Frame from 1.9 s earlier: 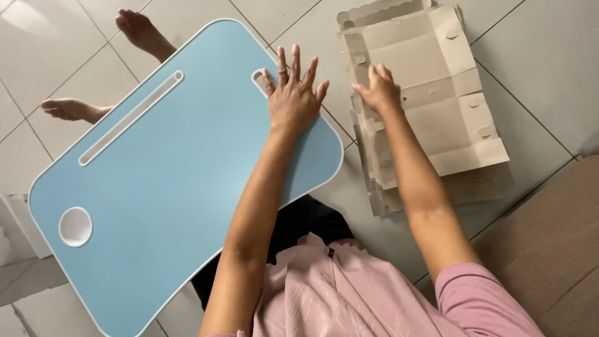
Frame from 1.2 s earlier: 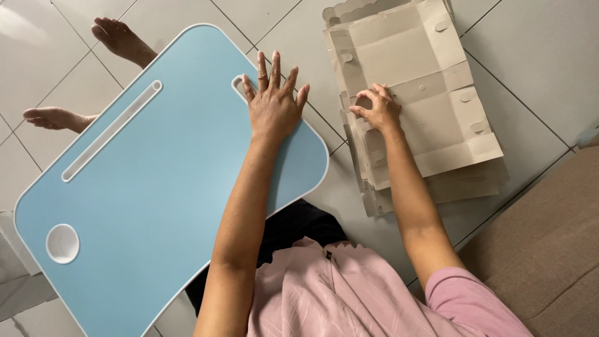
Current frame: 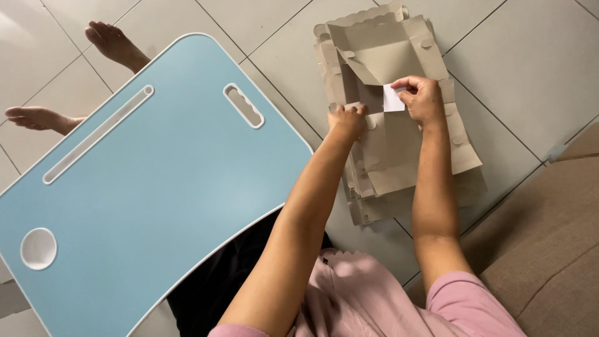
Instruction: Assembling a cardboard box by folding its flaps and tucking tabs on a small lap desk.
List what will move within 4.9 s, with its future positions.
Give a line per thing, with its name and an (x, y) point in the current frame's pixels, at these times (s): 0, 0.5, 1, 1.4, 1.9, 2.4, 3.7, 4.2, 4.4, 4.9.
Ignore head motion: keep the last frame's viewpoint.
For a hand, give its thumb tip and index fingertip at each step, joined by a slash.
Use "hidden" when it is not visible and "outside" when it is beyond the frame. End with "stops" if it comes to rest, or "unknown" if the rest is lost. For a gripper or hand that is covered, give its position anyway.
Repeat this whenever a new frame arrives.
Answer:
white and brown cardboard box: (412, 101) (442, 97) (351, 113) (130, 215) (123, 203) (126, 189) (126, 183) (122, 213) (101, 214) (138, 177)
left hand: (358, 126)/(363, 107) (359, 104)/(364, 102) (287, 73)/(302, 89) (69, 208)/(95, 191) (167, 278)/(127, 244) (205, 277)/(176, 245) (213, 287)/(161, 249) (147, 302)/(144, 290) (83, 272)/(82, 267) (108, 188)/(81, 180)
right hand: (404, 98)/(393, 87) (465, 79)/(457, 68) (287, 130)/(282, 97) (136, 247)/(114, 219) (179, 241)/(177, 206) (236, 251)/(210, 235) (243, 244)/(212, 201) (252, 218)/(243, 219) (199, 158)/(199, 153) (180, 113)/(176, 112)

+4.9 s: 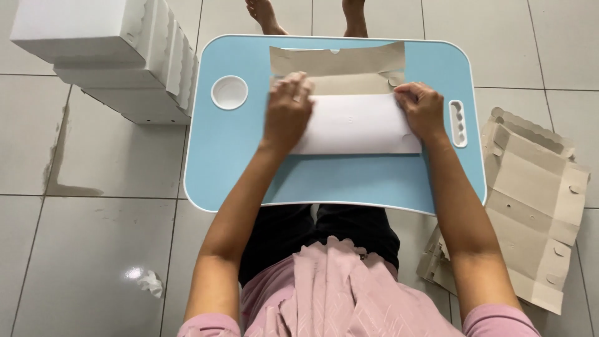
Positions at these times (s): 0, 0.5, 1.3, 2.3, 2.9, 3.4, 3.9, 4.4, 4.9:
left hand: (312, 100)/(312, 82) (345, 137)/(345, 102) (294, 89)/(283, 73) (325, 91)/(312, 66) (338, 93)/(341, 69) (328, 87)/(324, 62) (323, 119)/(316, 91) stops
right hand: (397, 93)/(395, 91) (363, 87)/(361, 77) (360, 86)/(367, 86) (371, 90)/(386, 67) (372, 88)/(387, 67) (355, 102)/(362, 76) (357, 90)/(371, 70) (375, 96)/(392, 74) (384, 91)/(395, 70)

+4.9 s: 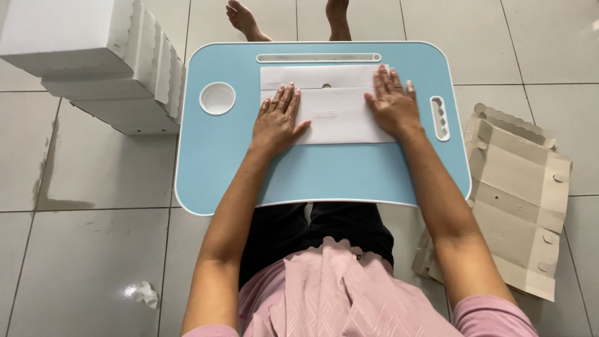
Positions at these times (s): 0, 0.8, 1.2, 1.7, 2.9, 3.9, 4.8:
white and brown cardboard box: (328, 105) (333, 81) (332, 102) (332, 101) (338, 102) (328, 96) (325, 96)
left hand: (309, 121)/(298, 93) (282, 79)/(291, 83) (311, 167)/(312, 148) (288, 171)/(273, 136) (302, 193)/(272, 170) (351, 208)/(353, 172) (292, 113)/(280, 92)
right hand: (365, 93)/(374, 73) (383, 80)/(391, 82) (353, 167)/(353, 151) (387, 166)/(387, 142) (367, 181)/(366, 180) (386, 112)/(383, 99) (335, 125)/(354, 99)

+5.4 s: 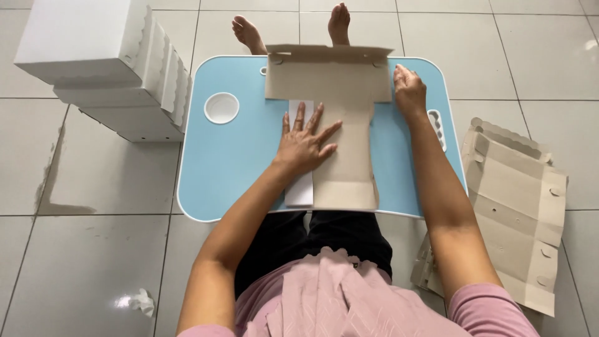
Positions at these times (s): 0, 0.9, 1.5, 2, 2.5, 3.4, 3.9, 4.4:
white and brown cardboard box: (330, 120) (330, 132) (330, 133) (326, 133) (322, 133) (337, 132) stops
left hand: (337, 145)/(340, 124) (277, 94)/(267, 74) (300, 89)/(301, 86) (299, 83)/(292, 62) (303, 83)/(291, 64) (337, 162)/(323, 132) (333, 235)/(321, 194) (317, 225)/(316, 212)
right hand: (396, 68)/(395, 64) (345, 85)/(352, 69) (343, 85)/(350, 70) (333, 72)/(354, 48) (316, 78)/(335, 60) (339, 176)/(358, 144) (347, 233)/(367, 190) (373, 226)/(371, 213)

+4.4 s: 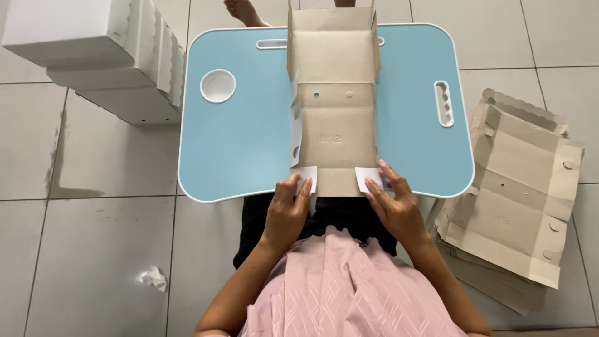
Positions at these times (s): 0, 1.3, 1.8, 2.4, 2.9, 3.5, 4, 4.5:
white and brown cardboard box: (333, 96) (319, 91) (316, 89) (319, 91) (340, 88) (347, 89) (352, 88) (343, 90)
left hand: (311, 192)/(310, 179) (347, 168)/(348, 148) (340, 160)/(342, 141) (351, 164)/(354, 150) (297, 145)/(297, 130) (322, 154)/(314, 130) (338, 153)/(332, 130) (325, 147)/(319, 130)
right hand: (367, 193)/(365, 180) (365, 149)/(361, 143) (360, 145)/(356, 138) (353, 143)/(355, 130) (405, 125)/(409, 120) (343, 162)/(343, 148) (356, 159)/(355, 146) (332, 159)/(327, 148)

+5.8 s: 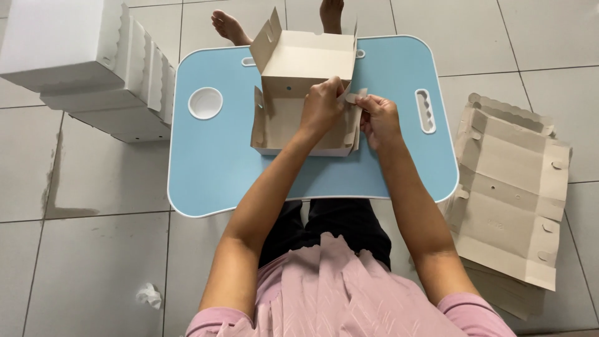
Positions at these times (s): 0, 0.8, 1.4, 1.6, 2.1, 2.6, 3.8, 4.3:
white and brown cardboard box: (307, 92) (308, 94) (312, 93) (310, 94) (320, 94) (323, 94) (315, 97) (313, 103)
left hand: (337, 103)/(339, 99) (344, 109)/(348, 102) (260, 99)/(253, 92) (270, 105)/(259, 97) (272, 106)/(265, 91) (282, 105)/(270, 89) (254, 64)/(255, 73) (272, 70)/(268, 77)
right hand: (356, 97)/(357, 105) (362, 90)/(360, 97) (373, 76)/(371, 72) (304, 83)/(301, 81) (296, 104)/(289, 98) (297, 104)/(293, 95) (391, 43)/(386, 44) (350, 57)/(352, 58)

